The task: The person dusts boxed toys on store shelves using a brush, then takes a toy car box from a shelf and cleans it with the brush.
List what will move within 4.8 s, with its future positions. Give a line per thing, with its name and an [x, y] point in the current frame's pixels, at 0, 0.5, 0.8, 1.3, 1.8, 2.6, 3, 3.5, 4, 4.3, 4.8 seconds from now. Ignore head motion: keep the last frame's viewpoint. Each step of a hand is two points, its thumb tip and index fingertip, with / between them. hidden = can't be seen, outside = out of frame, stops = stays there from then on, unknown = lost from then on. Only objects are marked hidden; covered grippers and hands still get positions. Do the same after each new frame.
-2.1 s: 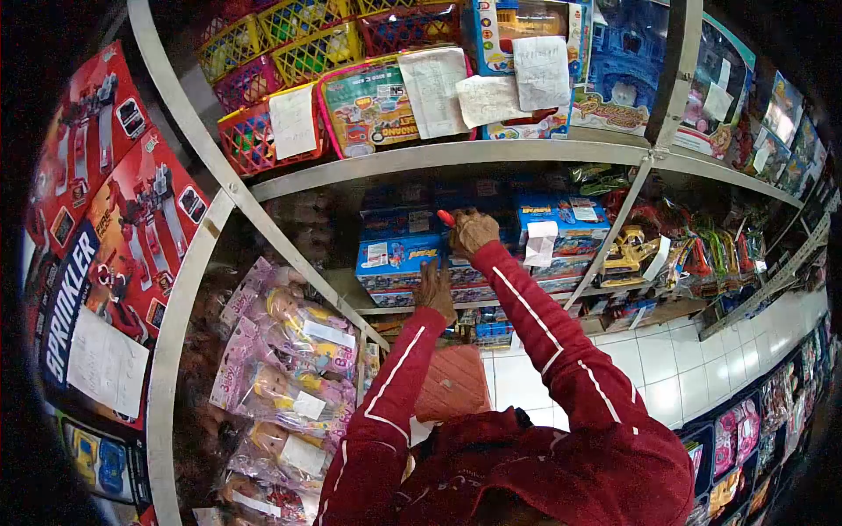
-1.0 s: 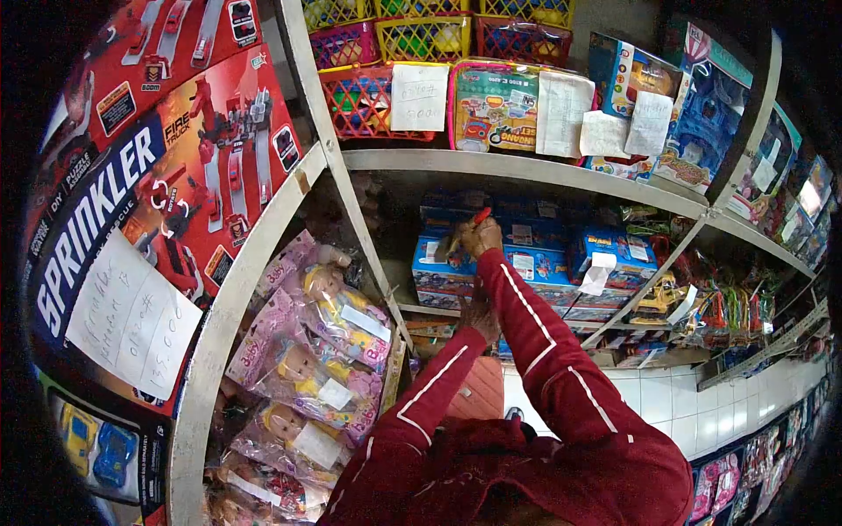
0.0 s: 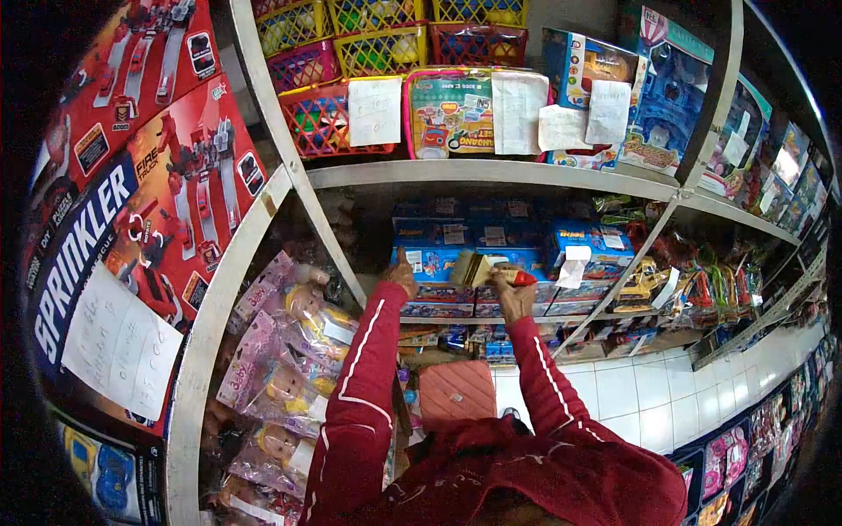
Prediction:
paintbrush with red-tipped wooden handle: [489, 272] [416, 303] [448, 316] [446, 324] [463, 325] [422, 237] [477, 246] [503, 323] [524, 382] [521, 420] [479, 433]
left hand: [409, 282]/[397, 245] [402, 280]/[404, 265] [407, 277]/[398, 246] [409, 285]/[406, 258] [412, 285]/[409, 256] [433, 321]/[416, 281] [424, 307]/[414, 285] [440, 321]/[430, 331] [471, 354]/[472, 353] [441, 379]/[448, 380] [469, 444]/[422, 441]
right hand: [495, 271]/[497, 266] [423, 315]/[422, 306] [453, 332]/[454, 324] [451, 337]/[453, 327] [466, 335]/[469, 329] [418, 228]/[429, 233] [496, 238]/[492, 242] [518, 283]/[508, 293] [516, 361]/[494, 353] [511, 406]/[482, 396] [459, 432]/[442, 427]

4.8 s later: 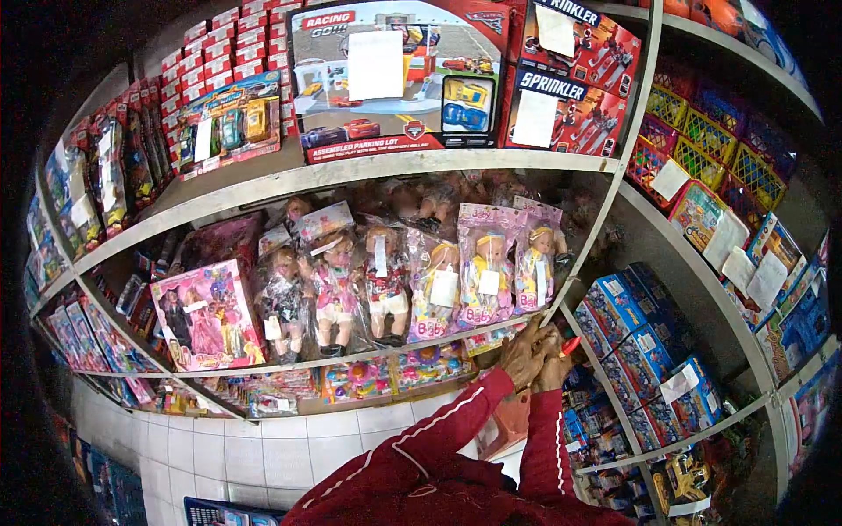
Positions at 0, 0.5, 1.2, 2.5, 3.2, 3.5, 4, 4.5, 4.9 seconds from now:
paintbrush with red-tipped wooden handle: [555, 355] [500, 360] [485, 362] [502, 349] [523, 363] [541, 376] [551, 425] [591, 468] [624, 485]
left hand: [550, 344]/[537, 316] [484, 377]/[487, 332] [448, 386]/[450, 324] [495, 365]/[489, 323] [503, 333]/[496, 341] [524, 358]/[526, 357] [565, 385]/[555, 391] [623, 440]/[605, 444] [684, 469]/[674, 474]
right hand: [554, 335]/[548, 329] [508, 340]/[488, 335] [489, 350]/[475, 339] [490, 336]/[492, 339] [517, 346]/[515, 341] [535, 367]/[535, 368] [576, 419]/[555, 420] [601, 461]/[595, 466] [629, 480]/[623, 483]

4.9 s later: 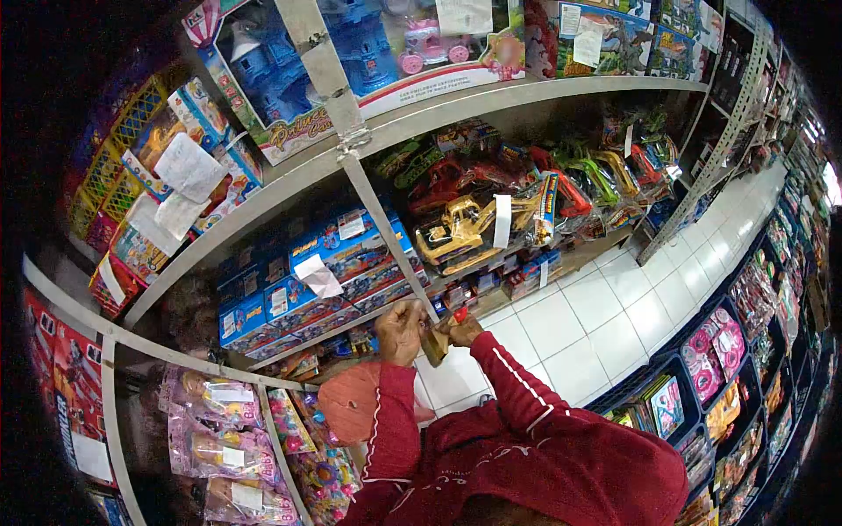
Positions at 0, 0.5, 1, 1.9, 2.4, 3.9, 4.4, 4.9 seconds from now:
paintbrush with red-tipped wooden handle: [442, 331] [465, 301] [455, 321] [387, 328] [468, 293] [704, 192] [746, 212] [758, 203]
left hand: [417, 300]/[421, 314] outside [156, 480]/[125, 428] [380, 485]/[333, 400] [504, 407]/[460, 352] [696, 189]/[693, 194] [724, 208]/[719, 191] [738, 201]/[733, 181]
right hand: [436, 328]/[439, 332] [440, 310]/[448, 316] [429, 335]/[434, 336] [373, 319]/[363, 309] [454, 275]/[440, 273] [704, 192]/[695, 199] [743, 204]/[741, 202] [755, 198]/[757, 195]

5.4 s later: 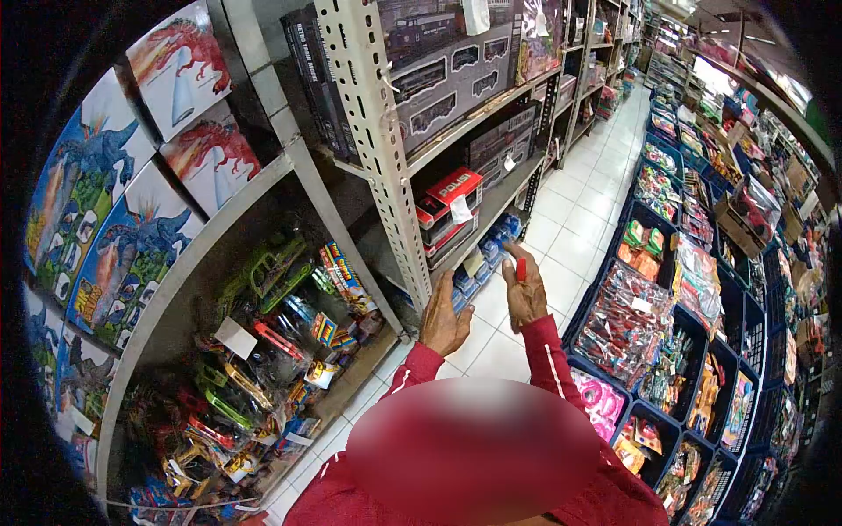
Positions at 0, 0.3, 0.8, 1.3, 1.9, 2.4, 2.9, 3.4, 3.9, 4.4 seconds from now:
paintbrush with red-tipped wooden handle: [513, 264] [523, 246] [496, 184] [462, 169] [480, 155] [481, 160] [458, 169] [494, 160] [509, 165] [518, 169]
red and black POLISI toy car box: [447, 200] [447, 200] [447, 200] [443, 197] [449, 193] [443, 200] [444, 202] [446, 201] [452, 194] [494, 175]
left hand: [467, 308]/[447, 269] [469, 270]/[447, 240] [456, 224]/[437, 201] [450, 223]/[423, 206] [443, 224]/[427, 207] [445, 217]/[430, 204] [445, 213]/[429, 205] [451, 213]/[429, 196] [455, 204]/[423, 172] [491, 188]/[470, 152]
right hand: [506, 261]/[509, 243] [546, 209]/[526, 236] [504, 172]/[506, 176] [456, 164]/[458, 168] [476, 149]/[477, 154] [477, 152]/[476, 159] [458, 166]/[464, 170] [499, 151]/[500, 157] [520, 154]/[516, 163] [523, 162]/[521, 165]

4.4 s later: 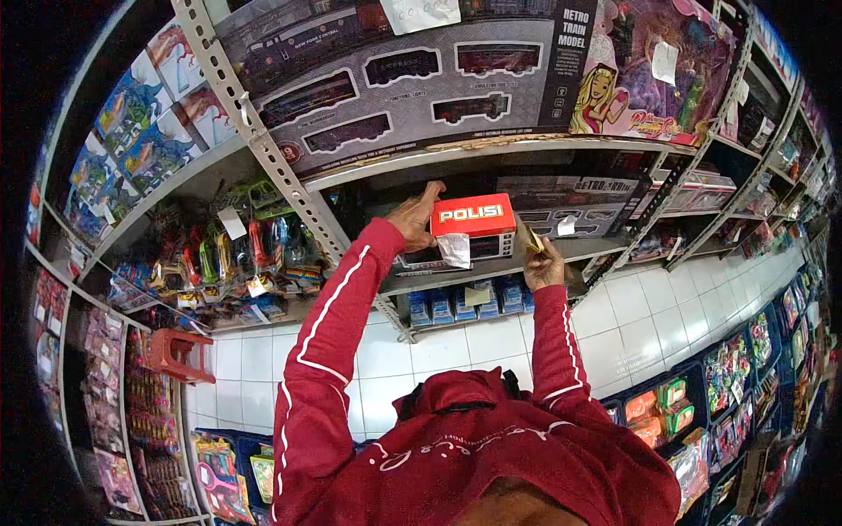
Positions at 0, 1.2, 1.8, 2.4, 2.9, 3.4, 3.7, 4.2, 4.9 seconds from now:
paintbrush with red-tipped wooden handle: [533, 242] [539, 270] [442, 346] [390, 378] [253, 317] [202, 330] [205, 283] [209, 317] [171, 352]
red and black POLISI toy car box: [460, 231] [469, 243] [454, 248] [337, 316] [271, 365] [227, 388] [197, 401] [163, 407] [132, 389]
left hand: [435, 244]/[441, 190] [448, 254]/[445, 196] [432, 263]/[423, 205] [321, 333]/[288, 279] [266, 380]/[223, 341] [231, 403]/[189, 370] [205, 414]/[169, 393] [174, 429]/[137, 403] [143, 410]/[116, 394]
right hand: [546, 238]/[541, 239] [531, 293]/[528, 283] [458, 369]/[442, 369] [399, 390]/[388, 385] [240, 306]/[250, 301] [191, 326]/[206, 319] [198, 268]/[206, 273] [206, 304]/[208, 309] [181, 357]/[170, 358]

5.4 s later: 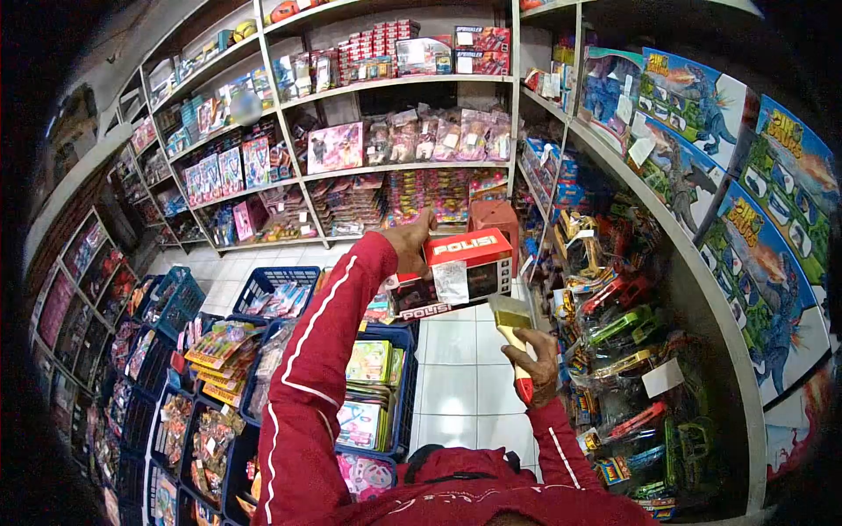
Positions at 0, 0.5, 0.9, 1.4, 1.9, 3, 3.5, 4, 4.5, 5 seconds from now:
paintbrush with red-tipped wooden handle: [517, 341] [498, 302] [435, 234] [436, 219] [535, 178] [486, 137] [491, 120] [460, 140] [427, 159] [422, 156]
red and black POLISI toy car box: [455, 272] [461, 238] [468, 198] [457, 174] [469, 167] [474, 160] [453, 147] [445, 136] stops
left hand: [429, 277]/[435, 225] [440, 242]/[440, 195] [447, 198]/[448, 164] [440, 172]/[441, 140] [453, 167]/[454, 142] [466, 158]/[466, 134] [440, 148]/[442, 129] [434, 136]/[435, 119] stops
right hand: [510, 357]/[505, 347] [498, 319]/[489, 309] [438, 252]/[431, 242] [442, 230]/[433, 221] [546, 175]/[541, 175] [485, 132]/[489, 139] [490, 122]/[492, 118] [460, 149]/[456, 140] [430, 165]/[425, 162] [423, 163]/[419, 158]

